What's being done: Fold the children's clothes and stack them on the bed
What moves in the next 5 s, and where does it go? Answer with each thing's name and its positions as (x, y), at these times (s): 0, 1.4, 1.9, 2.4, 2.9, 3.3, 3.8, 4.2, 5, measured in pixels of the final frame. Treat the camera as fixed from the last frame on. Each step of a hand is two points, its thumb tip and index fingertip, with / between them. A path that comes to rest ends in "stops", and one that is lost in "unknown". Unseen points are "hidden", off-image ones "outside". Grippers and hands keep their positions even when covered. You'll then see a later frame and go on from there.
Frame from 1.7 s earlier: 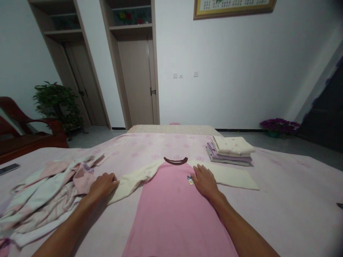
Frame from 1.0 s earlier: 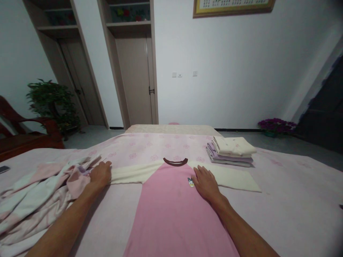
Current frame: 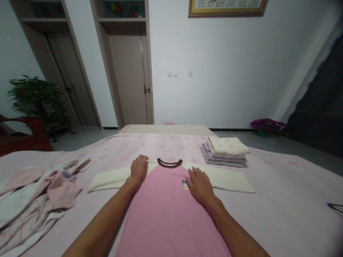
left hand: (149, 162)/(149, 160) (108, 184)/(105, 190) (99, 176)/(95, 177) (97, 174)/(93, 170) (132, 181)/(136, 173) (115, 174)/(111, 169) unknown
right hand: (189, 179)/(189, 170) (188, 178)/(189, 171) (189, 178)/(189, 170) (188, 178)/(189, 171) (188, 178)/(189, 171) (188, 178)/(189, 171) (186, 179)/(188, 169) (187, 178)/(190, 169) (182, 211)/(183, 191)

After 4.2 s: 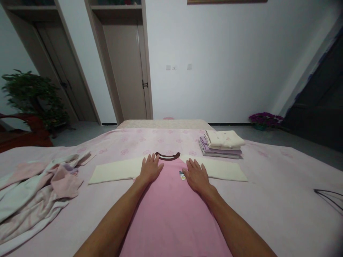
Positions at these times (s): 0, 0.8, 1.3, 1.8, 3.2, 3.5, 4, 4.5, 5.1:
pink shirt with cream sleeves: (169, 196) (168, 197) (169, 203) (169, 207) (167, 206) (167, 205) (167, 201) (168, 196) (169, 195)
left hand: (162, 164)/(159, 155) (157, 219)/(160, 195) outside/(158, 237) outside outside outside (158, 188)/(160, 181) (158, 180)/(154, 169) (157, 179)/(154, 169)
right hand: (185, 170)/(187, 161) (179, 198)/(180, 181) outside/(170, 227) outside (179, 255)/(164, 253) outside (167, 188)/(164, 177) (175, 179)/(180, 168) (177, 163)/(183, 155)

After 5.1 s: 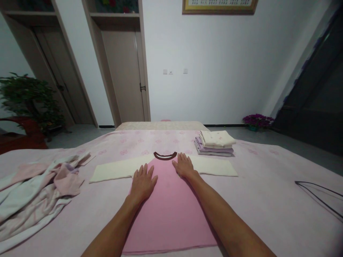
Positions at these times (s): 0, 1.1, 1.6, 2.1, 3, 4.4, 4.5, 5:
left hand: (155, 177)/(153, 167) (155, 177)/(152, 167) (155, 175)/(151, 167) (131, 168)/(130, 161) (140, 167)/(140, 162) (143, 175)/(142, 166) (138, 177)/(137, 168) (120, 189)/(116, 178)
right hand: (174, 161)/(179, 154) (211, 162)/(211, 156) (167, 170)/(172, 161) (167, 170)/(172, 162) (168, 171)/(171, 162) (170, 170)/(174, 162) (170, 170)/(174, 163) (172, 170)/(173, 165)

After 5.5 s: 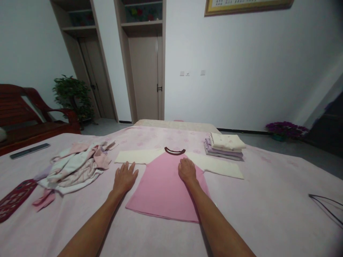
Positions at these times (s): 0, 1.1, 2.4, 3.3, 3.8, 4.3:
left hand: (136, 171)/(134, 163) (135, 170)/(134, 164) (134, 170)/(134, 164) (133, 170)/(133, 164) (124, 158)/(121, 154) (136, 148)/(135, 145)
right hand: (181, 163)/(181, 162) (181, 166)/(179, 163) (176, 163)/(178, 158) (176, 164)/(177, 159) (176, 164)/(177, 159) (173, 160)/(171, 157)

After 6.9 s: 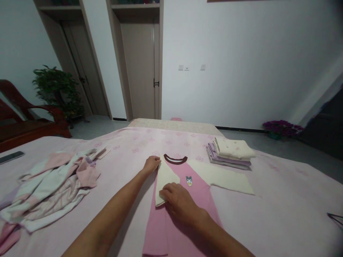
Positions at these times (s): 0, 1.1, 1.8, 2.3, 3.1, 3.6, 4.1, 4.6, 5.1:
right hand: (166, 203)/(163, 201) (163, 208)/(162, 208) (175, 194)/(174, 182) (173, 190)/(171, 178) (153, 255)/(154, 252) (147, 253)/(150, 253) (164, 225)/(158, 225) (173, 218)/(166, 220) (168, 229)/(162, 206)

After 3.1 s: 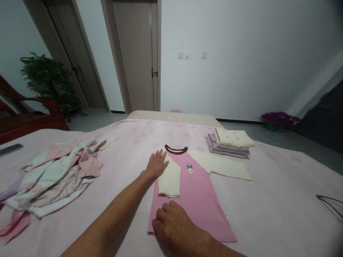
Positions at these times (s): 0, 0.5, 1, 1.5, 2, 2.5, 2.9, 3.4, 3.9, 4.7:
left hand: (167, 162)/(166, 153) (167, 162)/(166, 153) (166, 162)/(165, 155) (161, 160)/(163, 156) (171, 158)/(167, 149) (183, 181)/(183, 167) (183, 184)/(184, 170) (207, 200)/(210, 199) (227, 218)/(225, 217) (189, 208)/(193, 211)
right hand: (159, 234)/(159, 231) (152, 232)/(156, 232) (168, 208)/(162, 208) (176, 202)/(170, 204) (171, 211)/(165, 192) (174, 220)/(168, 219) (225, 167)/(221, 161) (243, 167)/(242, 164) (229, 152)/(226, 145) (179, 142)/(177, 136)

